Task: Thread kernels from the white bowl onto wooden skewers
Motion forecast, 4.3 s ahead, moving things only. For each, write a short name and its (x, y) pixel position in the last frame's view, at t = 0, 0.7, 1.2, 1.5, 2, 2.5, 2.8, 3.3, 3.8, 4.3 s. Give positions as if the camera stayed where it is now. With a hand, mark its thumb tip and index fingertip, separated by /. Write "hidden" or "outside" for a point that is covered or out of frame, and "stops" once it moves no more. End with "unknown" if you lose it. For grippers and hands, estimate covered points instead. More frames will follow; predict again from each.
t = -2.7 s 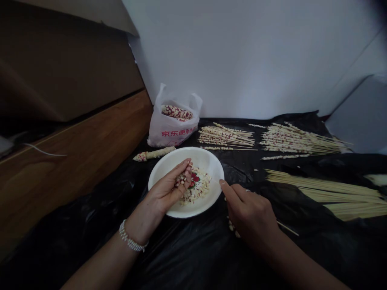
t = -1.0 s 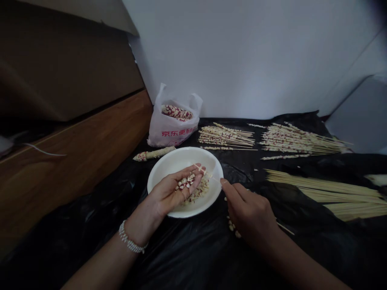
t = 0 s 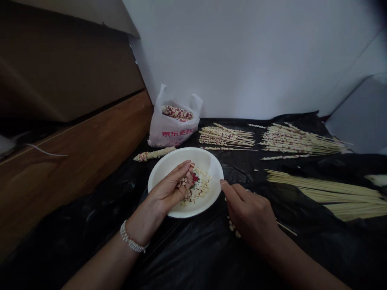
handful of red and white kernels: (183, 182) (183, 180) (182, 180) (182, 180) (183, 180) (187, 186) (179, 179) (186, 184) (175, 176) (198, 188)
left hand: (188, 167)/(188, 159) (188, 168)/(189, 159) (187, 166)/(189, 160) (187, 166)/(189, 159) (187, 166)/(189, 160) (195, 172)/(194, 164) (186, 165)/(186, 157) (193, 170)/(192, 164) (182, 163)/(181, 157) (208, 176)/(207, 171)

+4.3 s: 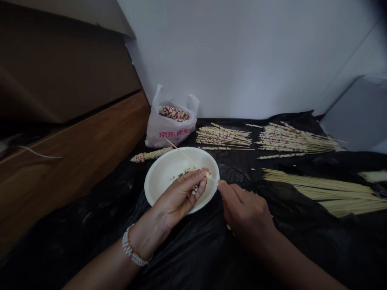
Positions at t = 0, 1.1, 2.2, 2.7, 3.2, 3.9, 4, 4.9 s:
wooden skewer with threaded kernels: (216, 181) (218, 178) (218, 187) (218, 187) (220, 186) (224, 188) stops
handful of red and white kernels: (195, 188) (175, 177) (163, 172) (162, 172) (163, 172) (166, 175) (166, 176) (167, 171)
left hand: (204, 176)/(204, 171) (178, 167)/(182, 159) (166, 161)/(164, 151) (164, 160)/(163, 151) (165, 160)/(163, 150) (170, 164)/(167, 153) (171, 164)/(168, 153) (166, 158)/(169, 152)
right hand: (224, 191)/(218, 184) (226, 187)/(221, 182) (224, 194)/(221, 194) (225, 193)/(223, 193) (227, 192)/(226, 194) (232, 194)/(230, 196) (232, 194)/(230, 195) (232, 191)/(230, 192)

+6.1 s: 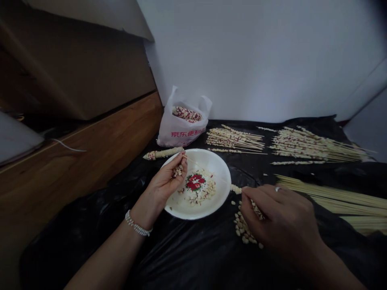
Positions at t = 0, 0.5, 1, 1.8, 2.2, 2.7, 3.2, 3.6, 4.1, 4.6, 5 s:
handful of red and white kernels: (178, 171) (179, 170) (179, 173) (184, 176) (184, 175) (181, 175) stops
left hand: (181, 158)/(182, 152) (179, 156)/(181, 150) (181, 158)/(182, 153) (189, 170)/(192, 158) (187, 165)/(189, 156) (185, 164)/(185, 154) (185, 163)/(186, 155) (184, 161)/(185, 155) (183, 161)/(183, 153) stops

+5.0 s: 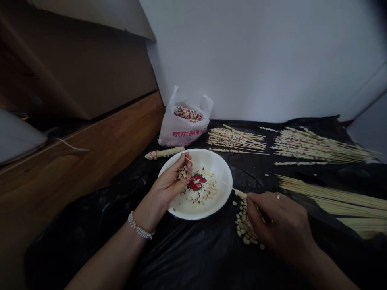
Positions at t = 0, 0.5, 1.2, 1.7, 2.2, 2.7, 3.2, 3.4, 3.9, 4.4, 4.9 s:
handful of red and white kernels: (182, 172) (183, 174) (192, 180) (187, 176) (186, 176) (182, 174) stops
left hand: (184, 158)/(186, 152) (187, 160)/(189, 155) (198, 165)/(202, 162) (194, 168)/(198, 158) (188, 164)/(193, 158) (185, 162)/(187, 154) (185, 162)/(184, 152) (185, 161)/(185, 152) (185, 162)/(185, 153) (183, 159)/(186, 153) (182, 159)/(185, 153)
right hand: (250, 202)/(247, 203) (249, 203)/(245, 204) (245, 203)/(238, 199) (246, 201)/(240, 196) (246, 202)/(241, 197) (245, 204)/(241, 200) stops

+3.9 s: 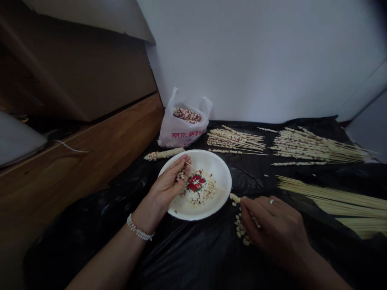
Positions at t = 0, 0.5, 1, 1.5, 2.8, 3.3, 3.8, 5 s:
wooden skewer with threaded kernels: (236, 199) (236, 199) (237, 196) (237, 192) (211, 164) (218, 168) (220, 175) (224, 175)
handful of red and white kernels: (181, 175) (181, 173) (181, 173) (180, 175) (191, 177) (188, 180) (188, 186) (191, 182)
left hand: (184, 163)/(184, 155) (182, 160)/(186, 155) (181, 160)/(184, 154) (182, 160)/(183, 154) (195, 166)/(196, 157) (192, 173)/(194, 160) (193, 184)/(194, 167) (195, 171)/(195, 162)
right hand: (245, 205)/(241, 206) (244, 206)/(240, 206) (245, 204)/(239, 204) (249, 202)/(242, 197) (216, 170)/(214, 172) (224, 176)/(219, 169) (227, 183)/(219, 178) (235, 186)/(224, 177)

